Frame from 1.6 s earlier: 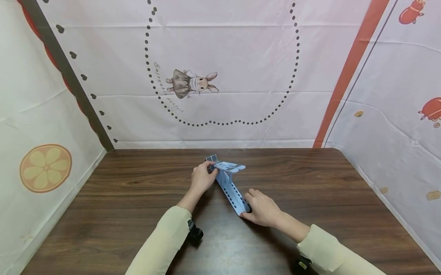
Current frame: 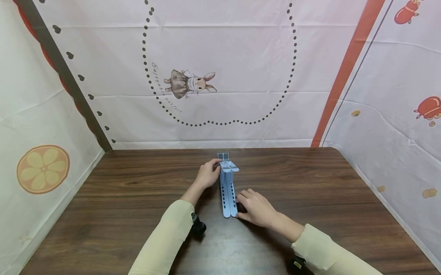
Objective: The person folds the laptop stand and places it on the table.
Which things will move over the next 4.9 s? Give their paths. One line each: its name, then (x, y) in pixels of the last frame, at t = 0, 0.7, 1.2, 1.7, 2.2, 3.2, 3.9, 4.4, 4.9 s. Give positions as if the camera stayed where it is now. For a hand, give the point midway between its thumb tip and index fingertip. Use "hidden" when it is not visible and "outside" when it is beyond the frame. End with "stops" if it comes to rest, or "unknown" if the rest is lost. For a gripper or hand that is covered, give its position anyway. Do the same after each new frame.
left hand: (218, 163) (217, 163) (215, 163) (213, 168) (214, 173) stops
right hand: (233, 211) (230, 211) (230, 209) (233, 195) (233, 182) (227, 177) stops

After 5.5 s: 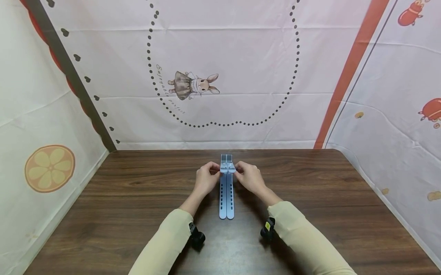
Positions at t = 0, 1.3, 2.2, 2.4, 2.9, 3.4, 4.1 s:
left hand: (218, 170) (219, 168) (219, 175) (219, 176) (219, 179) (219, 182) (219, 184)
right hand: (231, 171) (231, 168) (232, 175) (232, 175) (231, 179) (230, 182) (231, 184)

